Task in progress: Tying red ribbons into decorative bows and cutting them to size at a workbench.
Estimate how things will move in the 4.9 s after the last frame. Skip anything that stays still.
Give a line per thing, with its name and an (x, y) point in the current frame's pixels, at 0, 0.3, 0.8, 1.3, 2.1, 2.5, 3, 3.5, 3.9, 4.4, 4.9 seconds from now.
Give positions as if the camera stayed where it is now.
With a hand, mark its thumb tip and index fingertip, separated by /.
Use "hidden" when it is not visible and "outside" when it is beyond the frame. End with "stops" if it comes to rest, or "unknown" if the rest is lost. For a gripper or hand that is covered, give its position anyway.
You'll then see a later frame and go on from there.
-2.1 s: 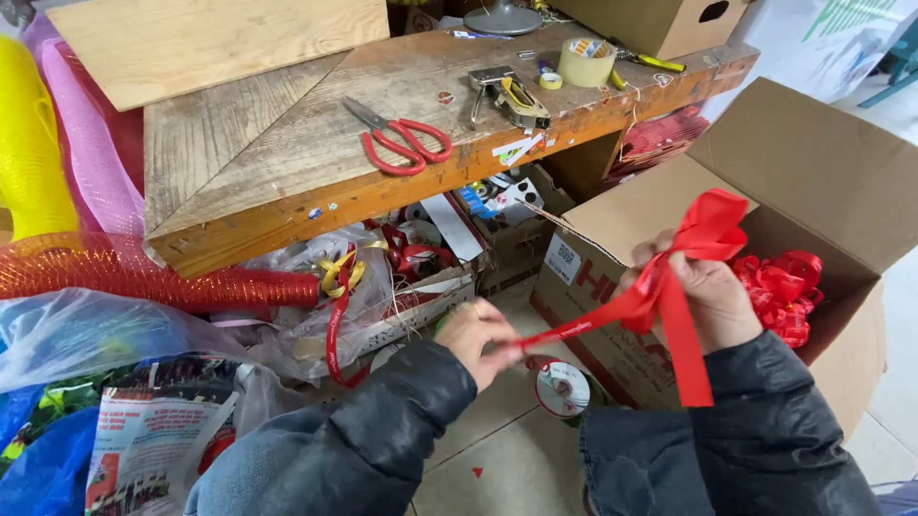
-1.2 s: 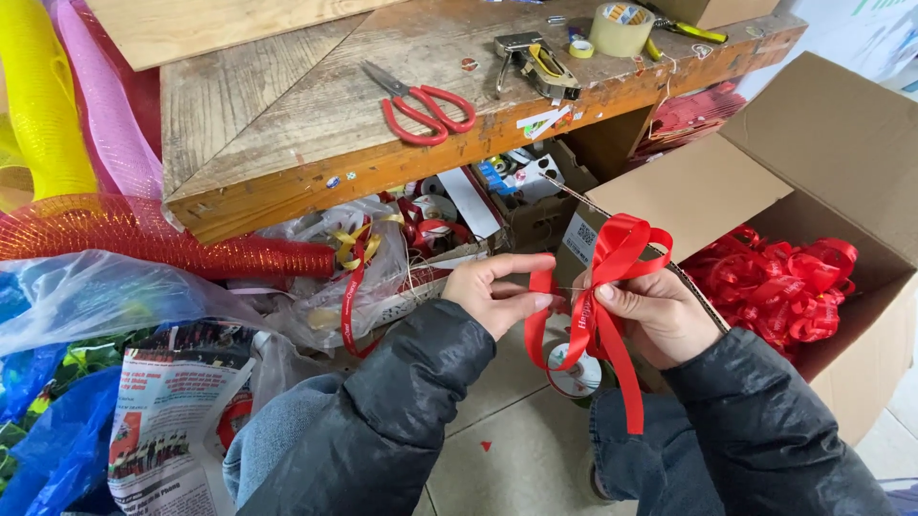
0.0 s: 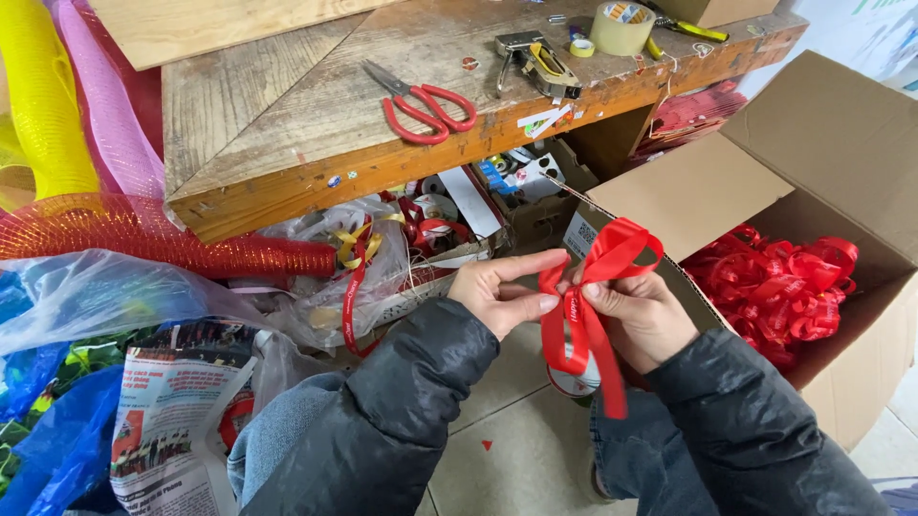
red ribbon bow: (585, 290) (577, 290) (605, 277) (608, 287) (612, 301) (599, 291) (595, 282) (597, 283) (589, 284) (578, 287) (673, 249)
left hand: (559, 298)/(560, 247) (568, 303)/(565, 257) (501, 293)/(511, 245) (522, 228)/(542, 205) (463, 277)/(470, 259) (525, 285)/(534, 260) (545, 303)/(544, 256) (553, 300)/(552, 248) (553, 303)/(549, 254) (548, 307)/(563, 263) (546, 327)/(547, 248)

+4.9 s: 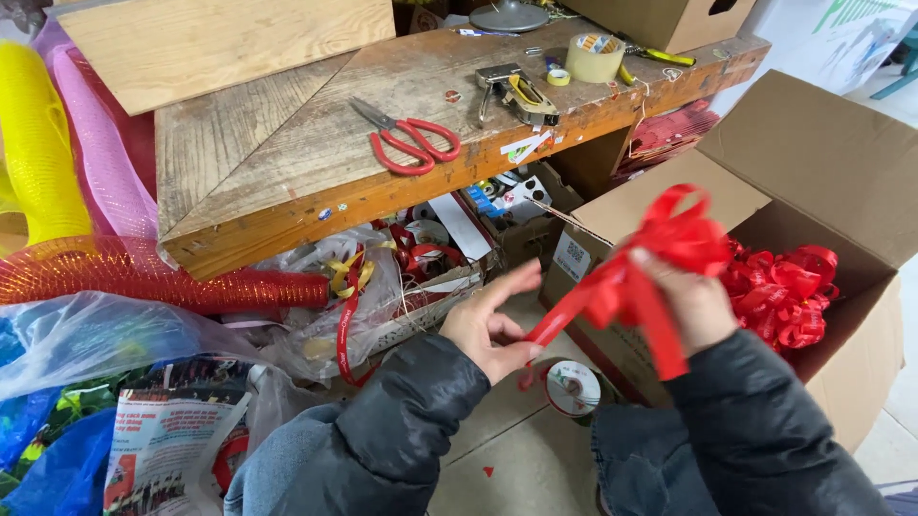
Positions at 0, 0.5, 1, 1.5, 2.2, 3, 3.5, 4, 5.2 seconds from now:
red ribbon bow: (648, 265) (595, 303) (580, 305) (571, 306) (577, 307) (565, 312) (620, 325) (701, 355) (775, 271)
left hand: (534, 346)/(531, 269) (515, 310)/(528, 298) (526, 324)/(530, 287) (531, 332)/(534, 283) (529, 328)/(530, 274) (530, 338)/(538, 284) (542, 342)/(534, 273) (198, 229)/(221, 221) (497, 401)/(455, 302)
right hand: (624, 254)/(627, 245) (572, 310)/(576, 299) (557, 306)/(557, 290) (556, 313)/(555, 296) (557, 303)/(565, 271) (543, 315)/(550, 287) (601, 311)/(598, 309) (745, 358)/(714, 333) (853, 218)/(821, 212)

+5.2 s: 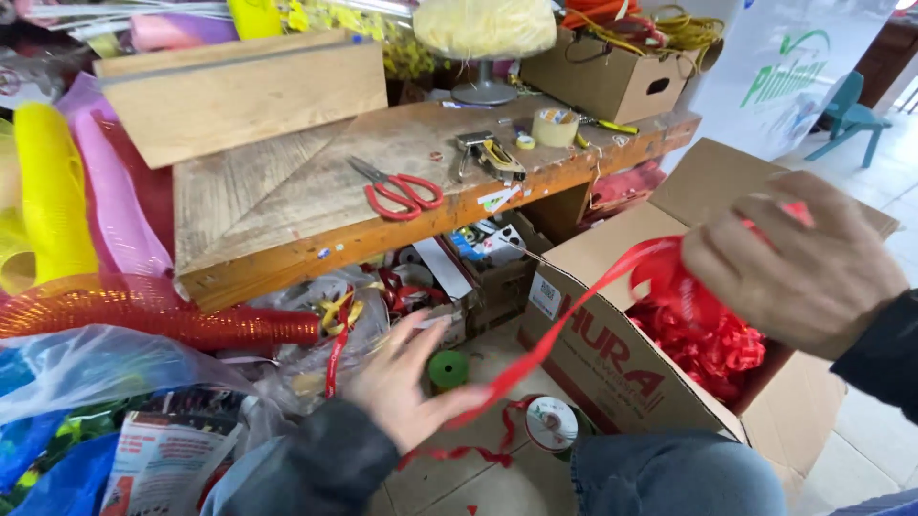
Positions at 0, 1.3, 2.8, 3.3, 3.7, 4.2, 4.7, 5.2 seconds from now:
red ribbon bow: (681, 280) (559, 302) (533, 320) (540, 328) (618, 285) (578, 318) (552, 328) (567, 308)
left hand: (478, 396)/(441, 319) (524, 336)/(515, 291) (511, 341)/(512, 302) (510, 345)/(518, 306) (515, 362)/(511, 313) (495, 331)/(504, 323) (508, 345)/(505, 315) (507, 327)/(501, 313)
right hand: (733, 241)/(708, 236) (547, 309)/(538, 295) (520, 321)/(520, 310) (517, 335)/(522, 317) (598, 284)/(598, 268) (556, 321)/(553, 303) (532, 330)/(533, 310) (553, 300)/(561, 285)

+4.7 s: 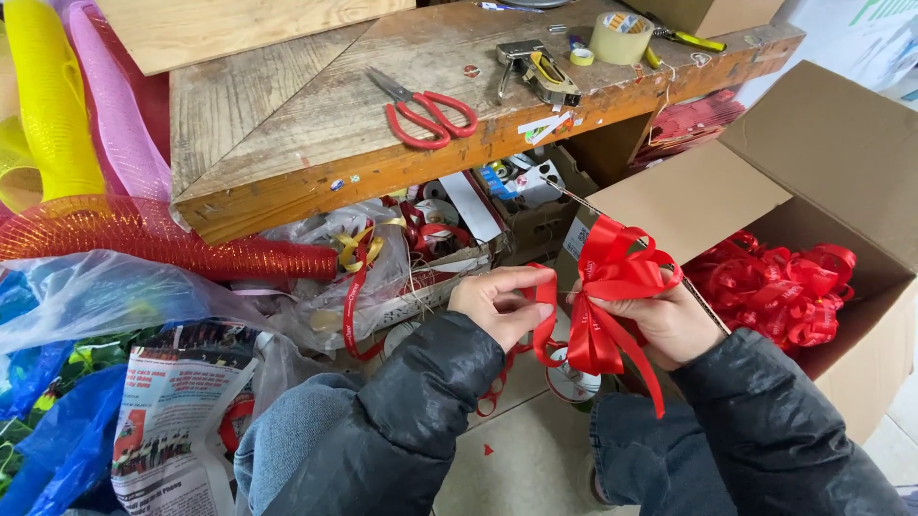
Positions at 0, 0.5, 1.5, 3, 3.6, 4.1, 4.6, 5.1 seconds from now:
red ribbon bow: (602, 294) (622, 270) (652, 263) (603, 290) (579, 297) (584, 295) (569, 296) (568, 289)
left hand: (545, 309)/(545, 273) (545, 286)/(538, 268) (552, 321)/(548, 320) (556, 316)/(552, 261) (548, 315)/(551, 261) (541, 296)/(537, 275) (542, 314)/(532, 299) (549, 296)/(537, 290)
right hand: (578, 296)/(581, 270) (607, 260)/(616, 240) (638, 256)/(635, 229) (576, 294)/(580, 270) (545, 291)/(555, 268) (549, 294)/(560, 276) (545, 304)/(552, 295) (546, 294)/(547, 285)

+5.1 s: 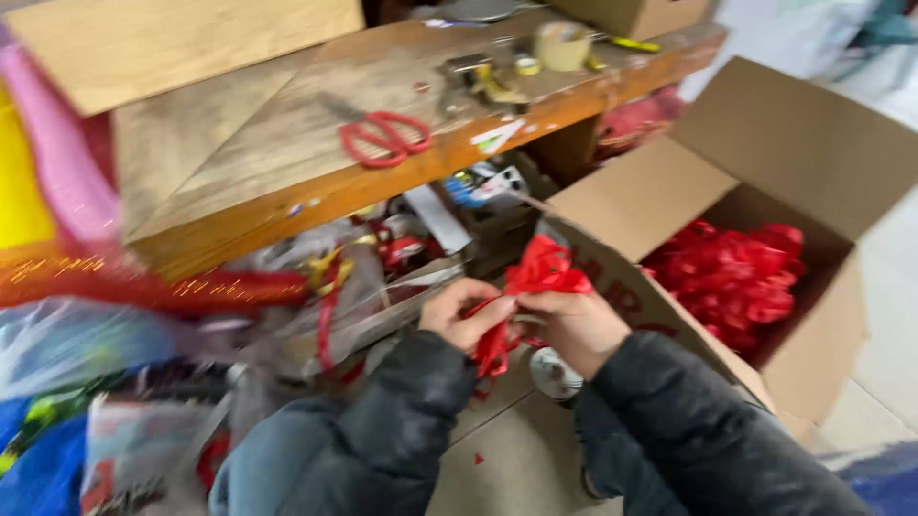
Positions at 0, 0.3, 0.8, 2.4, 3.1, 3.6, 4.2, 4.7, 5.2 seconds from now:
red ribbon bow: (528, 294) (516, 297) (489, 285) (275, 280) (287, 274) (283, 267) (259, 260) (239, 253) (228, 255)
red-handled scissors: (376, 130) (376, 130) (376, 130) (376, 130) (376, 130) (376, 130) (352, 121) (395, 149) (471, 364)
left hand: (510, 303)/(500, 297) (505, 301)/(497, 287) (483, 290)/(479, 289) (271, 295)/(268, 284) (282, 275)/(285, 272) (280, 272)/(281, 267) (258, 263)/(262, 262) (240, 256)/(244, 251) (231, 262)/(232, 253)
right hand: (506, 302)/(507, 293) (496, 298)/(508, 289) (494, 279)/(504, 267) (457, 324)/(452, 329) (433, 334)/(442, 326) (422, 306)/(421, 296) (367, 155)/(368, 145) (418, 198)/(428, 183) (499, 361)/(454, 378)

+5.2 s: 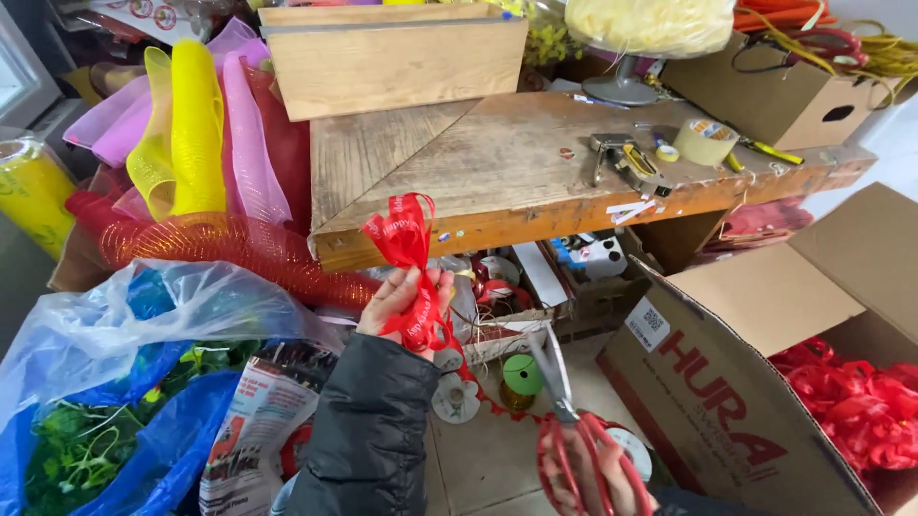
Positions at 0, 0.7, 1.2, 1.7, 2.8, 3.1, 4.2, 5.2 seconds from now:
red ribbon bow: (412, 272) (419, 278) (402, 253) hidden (604, 349) (612, 342) (647, 367) (654, 376)
red-handled scissors: (574, 430) (549, 266) (553, 179) stops
gold twist tie: hidden hidden hidden hidden (657, 358) (599, 371) (615, 404) (668, 391)
left hand: (414, 279)/(413, 271) (421, 285)/(414, 281) (415, 291)/(443, 294) unknown
right hand: (607, 436)/(552, 439) (542, 260)/(552, 272) (565, 289)/(552, 297) (695, 333)/(691, 336) (680, 363)/(667, 355) (683, 366)/(672, 353) (666, 363)/(662, 358) (680, 357)/(674, 353)

